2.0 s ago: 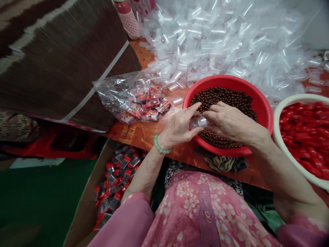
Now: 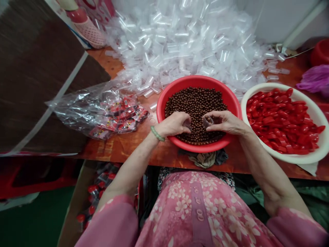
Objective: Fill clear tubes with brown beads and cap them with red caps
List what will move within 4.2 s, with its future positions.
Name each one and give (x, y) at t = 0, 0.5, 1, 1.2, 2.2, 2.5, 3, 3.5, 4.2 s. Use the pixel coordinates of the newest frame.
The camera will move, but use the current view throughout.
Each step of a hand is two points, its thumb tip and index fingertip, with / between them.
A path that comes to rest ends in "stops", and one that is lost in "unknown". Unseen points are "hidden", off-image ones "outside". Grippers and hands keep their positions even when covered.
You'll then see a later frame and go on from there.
clear plastic tube: (187, 124) (195, 126) (203, 128) (205, 125) (197, 109) (196, 109) (197, 115) (199, 122) (196, 111)
clear plastic tube: (207, 121) (213, 121) (216, 116) (220, 114) (218, 112) (214, 117) (218, 116) (222, 115) (208, 117)
left hand: (190, 131)/(189, 126) (188, 127)/(187, 131) (201, 133)/(204, 128) (203, 133)/(207, 129) (202, 119)/(205, 112) (202, 118)/(203, 111) (199, 123)/(203, 119) (195, 128)/(200, 128) (201, 122)/(203, 111)
right hand: (206, 131)/(201, 121) (208, 129)/(204, 120) (210, 123)/(209, 112) (211, 121)/(213, 106) (210, 120)/(220, 111) (208, 123)/(220, 120) (209, 121)/(216, 111) (211, 119)/(217, 108) (207, 121)/(206, 115)

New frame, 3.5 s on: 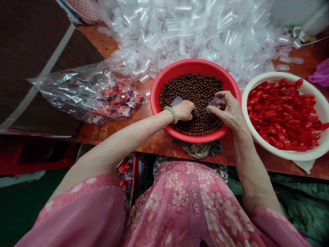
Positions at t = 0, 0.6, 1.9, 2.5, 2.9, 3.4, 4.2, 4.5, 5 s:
clear plastic tube: (195, 113) (189, 98) (181, 99) (183, 98) (184, 100) (184, 101) (192, 113) (188, 107) (183, 112)
clear plastic tube: (216, 104) (205, 107) hidden (199, 105) stops
red cap: hidden hidden hidden (268, 107) (214, 129) hidden hidden hidden (199, 112)
left hand: (191, 119)/(195, 119) (194, 110)/(198, 99) (178, 116)/(190, 95) (184, 110)/(191, 95) (186, 110)/(191, 97) (187, 108)/(193, 101) (198, 116)/(204, 114) (194, 114)/(200, 110) (196, 112)/(193, 114)
right hand: (207, 109)/(215, 97) (204, 112)/(204, 106) unknown

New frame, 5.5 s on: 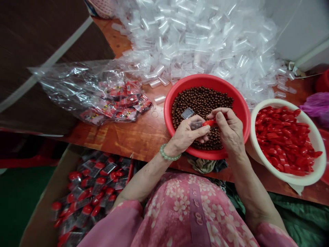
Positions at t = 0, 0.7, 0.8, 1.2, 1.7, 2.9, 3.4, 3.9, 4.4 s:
clear plastic tube: (197, 126) (204, 127) (205, 127) (201, 126) (205, 133) (203, 134) (202, 132) (205, 135) (205, 135)
red cap: (209, 123) (214, 125) (214, 124) (217, 124) hidden (207, 126) (204, 127) (206, 130) (207, 130)
left hand: (215, 127)/(207, 128) (213, 122)/(207, 129) (214, 122)/(208, 129) (217, 122)/(212, 133) (225, 137)/(213, 144) (213, 146)/(206, 142) (215, 144)/(201, 144) (213, 145)/(204, 147) (212, 148)/(201, 148)
right hand: (216, 114)/(212, 114) (216, 135)/(219, 123) (216, 134)/(221, 121) (210, 129)/(212, 117) (215, 139)/(212, 140) (204, 127)/(205, 121) (199, 144)/(198, 125) (205, 136)/(199, 129) (206, 134)/(203, 126)

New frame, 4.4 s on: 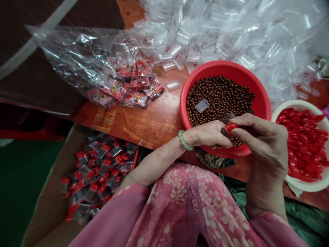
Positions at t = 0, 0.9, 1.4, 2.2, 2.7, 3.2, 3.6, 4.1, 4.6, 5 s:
clear plastic tube: (226, 132) (221, 129) (220, 133) (219, 129) (213, 129) hidden hidden hidden hidden hidden
red cap: (231, 128) (226, 120) (224, 122) (223, 120) (218, 117) hidden hidden hidden hidden hidden
left hand: (232, 147)/(221, 146) (235, 140)/(227, 140) (234, 141)/(226, 139) (225, 110)/(223, 126) (219, 108)/(223, 117) unknown
right hand: (230, 132)/(229, 123) (207, 148)/(228, 109) (209, 135)/(226, 114) (213, 132)/(223, 113) (214, 133)/(223, 105) (222, 123)/(220, 119) (203, 109)/(204, 103) (193, 114)/(194, 111) (208, 114)/(204, 109) (198, 117)/(190, 107)

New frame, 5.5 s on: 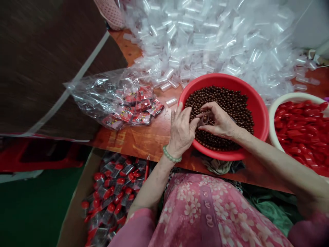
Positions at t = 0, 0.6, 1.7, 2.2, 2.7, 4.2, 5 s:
clear plastic tube: (205, 119) (222, 117) (214, 116) (212, 114) (211, 117) (199, 113) (205, 116)
red cap: hidden hidden hidden hidden hidden (209, 120) (220, 117)
left hand: (197, 121)/(194, 109) (218, 119)/(217, 123) (216, 126)/(215, 114) (209, 126)/(214, 108) (214, 123)/(214, 112) (212, 116)/(204, 110) (217, 121)/(212, 117)
right hand: (199, 128)/(201, 110) (214, 124)/(213, 115) (286, 130)/(286, 130) unknown

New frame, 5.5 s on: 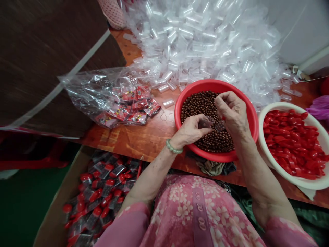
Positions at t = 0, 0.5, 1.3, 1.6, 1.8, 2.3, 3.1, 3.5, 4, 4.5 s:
red cap: (224, 118) hidden hidden hidden hidden (211, 121) (211, 120) (208, 118) (207, 119) (207, 114)
right hand: (217, 96)/(217, 104) (196, 108)/(198, 111) (201, 114)/(195, 110) (195, 125)/(186, 113) (204, 116)/(190, 102) (209, 124)/(206, 116) (210, 123)/(203, 117) (196, 137)/(206, 105) (198, 131)/(203, 109) (199, 130)/(207, 104)

